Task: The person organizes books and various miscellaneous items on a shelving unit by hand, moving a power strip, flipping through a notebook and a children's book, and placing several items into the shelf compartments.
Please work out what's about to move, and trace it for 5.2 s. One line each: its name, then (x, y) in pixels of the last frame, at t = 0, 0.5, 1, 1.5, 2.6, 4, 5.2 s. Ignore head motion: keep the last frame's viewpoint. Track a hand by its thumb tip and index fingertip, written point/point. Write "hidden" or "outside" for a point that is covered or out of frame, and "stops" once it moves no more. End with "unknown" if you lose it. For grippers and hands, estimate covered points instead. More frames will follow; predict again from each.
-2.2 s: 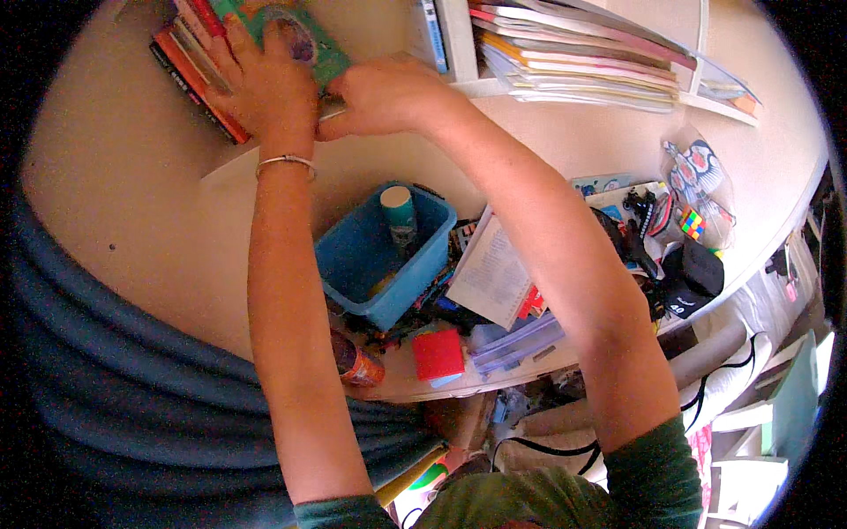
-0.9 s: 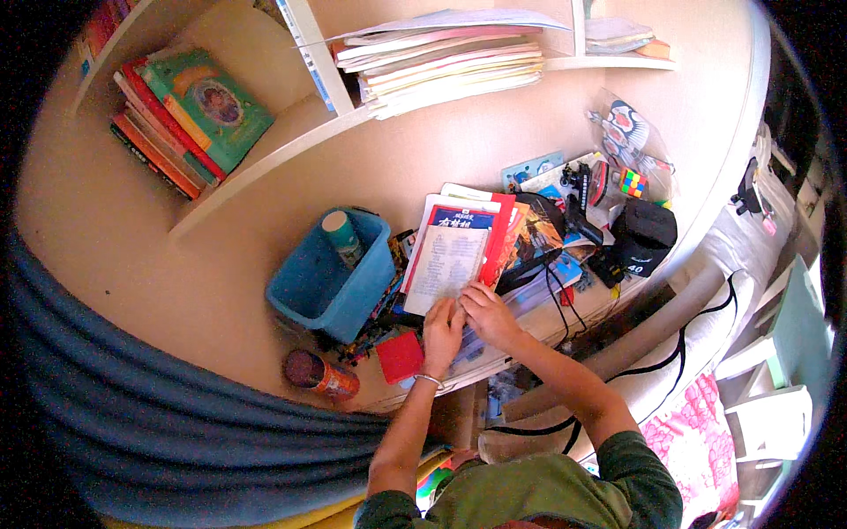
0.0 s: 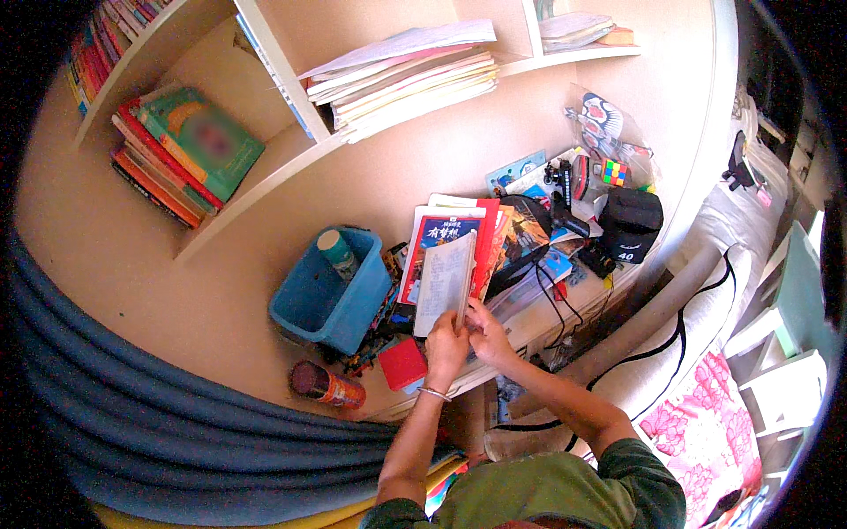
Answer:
pale green spiral notebook: (445, 283) (423, 289) (400, 311) (393, 313) (387, 320) (373, 333) (381, 337)
white and light blue card: hidden (454, 270) (454, 272) (449, 273) (440, 298) (412, 294) (448, 304)
left hand: (460, 323)/(456, 316) (414, 335)/(406, 325) (385, 359)/(378, 352) (378, 361)/(372, 355) (376, 369)/(369, 360) (368, 382)/(360, 376) (373, 387)/(366, 379)
right hand: (471, 335)/(465, 298) (470, 300)/(471, 287) (467, 275)/(472, 258) (471, 271)/(476, 261) (452, 317)/(446, 286) (433, 301)/(421, 289) (458, 293)/(447, 291)

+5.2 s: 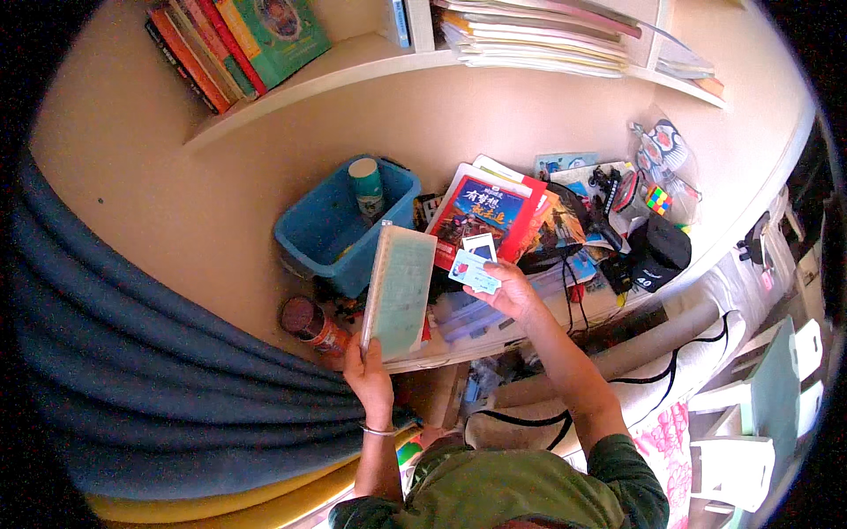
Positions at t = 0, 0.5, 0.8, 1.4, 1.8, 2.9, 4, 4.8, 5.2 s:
pale green spiral notebook: (400, 290) (393, 303) (380, 303) (375, 308) (371, 276) outside (284, 2) (282, 3) (287, 18)
white and light blue card: (474, 272) (474, 292) (465, 326) (462, 326) (472, 332) (389, 220) (447, 248) (478, 276) (486, 283)
blue instant photo with white border: (479, 247) (480, 266) (466, 303) (463, 302) (474, 309) (384, 176) (448, 211) (484, 241) (496, 249)
left hand: (373, 342)/(367, 331) (369, 352)/(362, 340) (358, 355)/(351, 343) (355, 358)/(347, 346) (347, 344)/(342, 331) (266, 45)/(263, 44) (289, 37)/(277, 35) (295, 42)/(270, 24) (327, 81)/(308, 73)
right hand: (488, 265)/(475, 258) (485, 288)/(473, 277) (474, 317)/(468, 314) (467, 332)/(460, 318) (477, 339)/(471, 323) (400, 225)/(385, 207) (458, 255)/(444, 241) (487, 283)/(477, 265) (494, 290)/(485, 270)

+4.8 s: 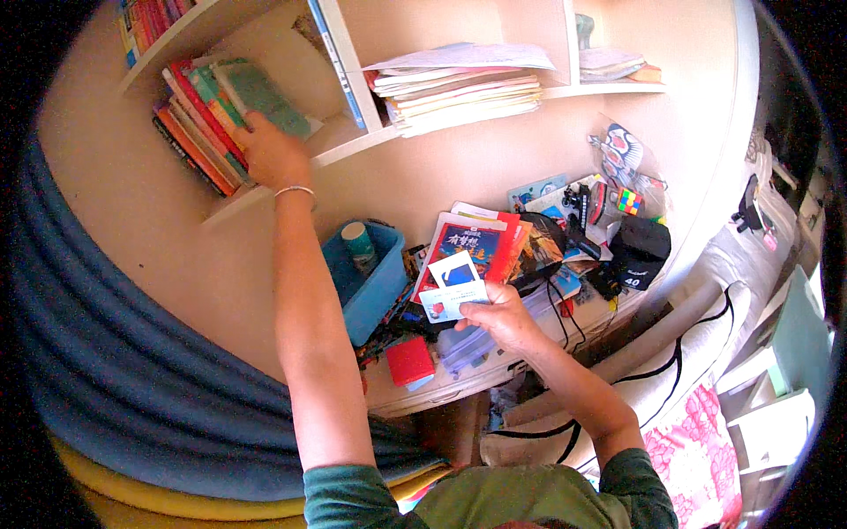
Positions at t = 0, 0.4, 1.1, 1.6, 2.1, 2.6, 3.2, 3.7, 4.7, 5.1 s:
pale green spiral notebook: (262, 101) (274, 124) stops
white and light blue card: (454, 303) (463, 308) (425, 326) (431, 326) (452, 331) (456, 360) (461, 393) (461, 394) hidden hidden
blue instant photo with white border: (454, 272) (466, 278) (480, 312) (484, 323) (481, 335) (481, 351) (483, 367) (484, 366) (526, 324) (516, 335)
left hand: (278, 132)/(256, 118) (307, 163)/(291, 158) (414, 332)/(413, 325) (421, 337)/(401, 318) (466, 342)/(467, 335) (468, 352)/(471, 352) (466, 359)/(472, 361) (462, 361)/(471, 364) (452, 366)/(459, 370) (454, 370)/(460, 374)
right hand: (462, 307)/(452, 294) (470, 313)/(461, 298) (485, 329)/(473, 316) (486, 350)/(476, 333) (484, 361)/(474, 340) (509, 331)/(505, 318) (502, 347)/(505, 349) (507, 348)/(508, 350) (559, 315)/(556, 318) (548, 322)/(544, 324)

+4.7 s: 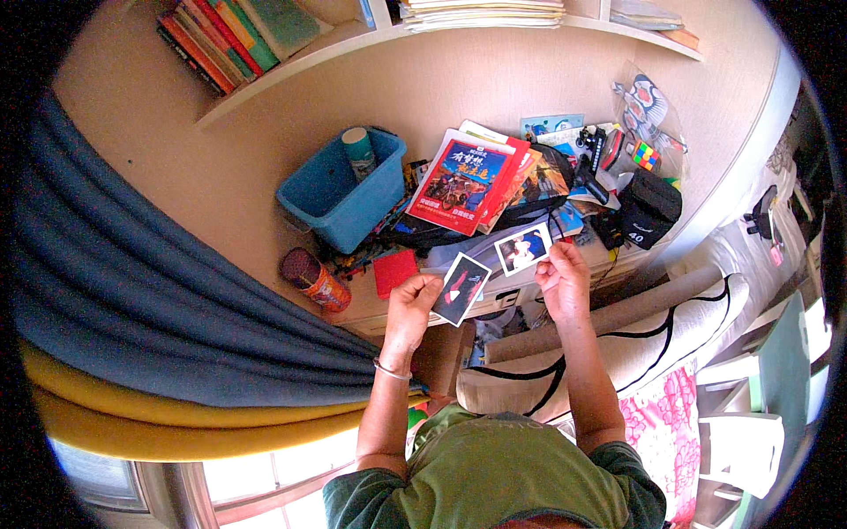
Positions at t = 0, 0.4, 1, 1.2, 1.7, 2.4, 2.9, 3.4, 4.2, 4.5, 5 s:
white and light blue card: hidden hidden hidden hidden (447, 311) (448, 313) hidden hidden (477, 273) (478, 276) (478, 281)
blue instant photo with white border: (523, 249) (511, 258) (486, 281) (482, 289) (508, 284) (497, 299) (493, 300) (497, 297) (521, 292) stops
dark instant photo with white border: (461, 288) (463, 292) (458, 307) (463, 300) (473, 282) (475, 284) (478, 283) (486, 281) (510, 279) stops
left hand: (439, 281)/(446, 287) (441, 284)/(447, 290) (452, 285)/(455, 288) (464, 282)/(465, 287) (454, 273)/(458, 278) (458, 277)/(458, 280) (468, 281)/(469, 282) (475, 279)/(477, 283) (455, 279)/(447, 246) (453, 281)/(453, 250) (457, 281)/(465, 261)
right hand: (558, 245)/(554, 248) (546, 250)/(541, 253) (515, 271)/(515, 273) (514, 275)/(515, 275) (540, 275)/(542, 274) (528, 285)/(528, 285) (524, 286)/(525, 288) (527, 283)/(529, 283) (551, 278)/(551, 277) stops

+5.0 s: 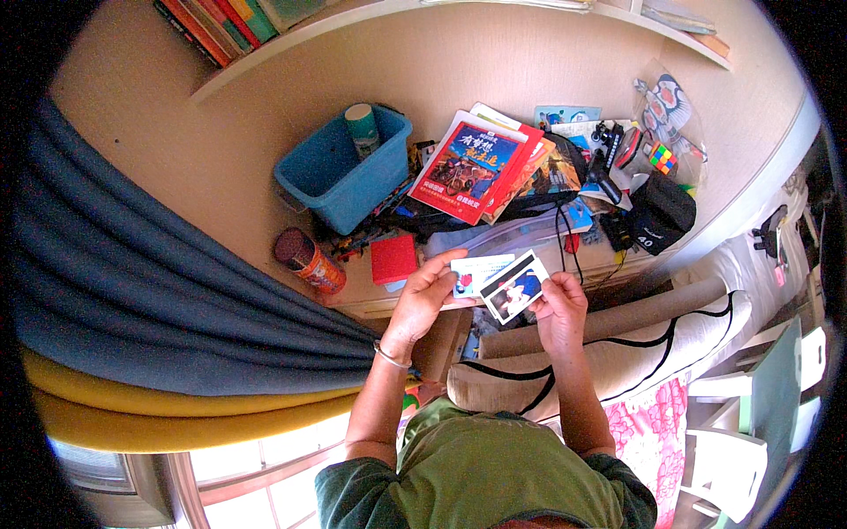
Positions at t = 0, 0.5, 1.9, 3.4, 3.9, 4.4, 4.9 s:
white and light blue card: (478, 275) (474, 270) (458, 308) hidden hidden hidden hidden
blue instant photo with white border: (516, 290) (503, 291) (478, 322) (401, 253) (402, 251) (403, 251) (400, 243)
left hand: (455, 274)/(465, 254) (463, 278)/(472, 260) (472, 322)/(473, 304) (408, 277)/(387, 254) (408, 274)/(387, 253) (409, 275)/(389, 254) (417, 251)/(403, 237)
right hand: (549, 280)/(549, 279) (533, 286)/(535, 284) (499, 318)/(503, 315) (486, 307)/(484, 309) (474, 247)/(475, 239) (474, 219)/(466, 225) (490, 228)/(482, 232)

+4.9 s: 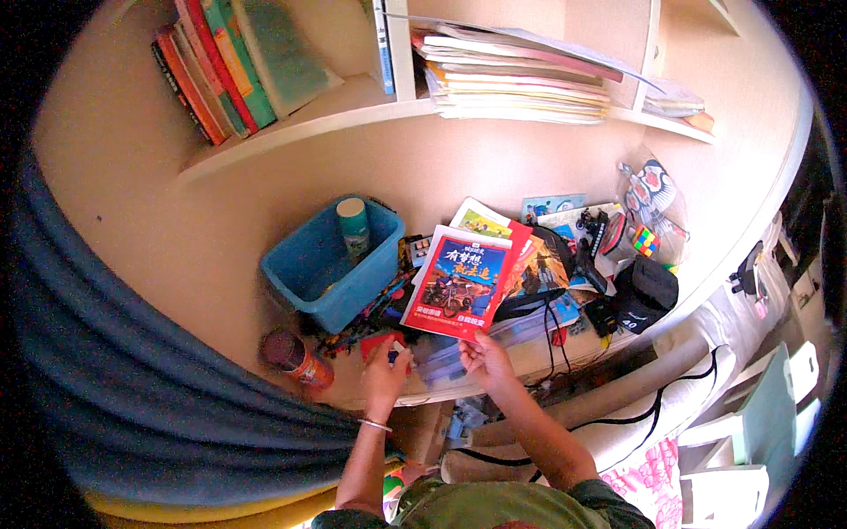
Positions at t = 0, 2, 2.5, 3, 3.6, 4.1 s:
red and blue book with white booklet: (458, 283) (481, 320) (484, 334) (487, 335) (472, 341) (466, 336)
left hand: (408, 354)/(392, 338) (446, 325)/(458, 324) (466, 351)/(470, 341) (467, 374)/(471, 362) (453, 367)/(458, 357) (452, 367)/(453, 355)
right hand: (480, 329)/(471, 333) (517, 360)/(517, 351) (514, 376)/(512, 371) (514, 366)/(509, 360) (498, 374)/(498, 365) (489, 371)/(504, 351)

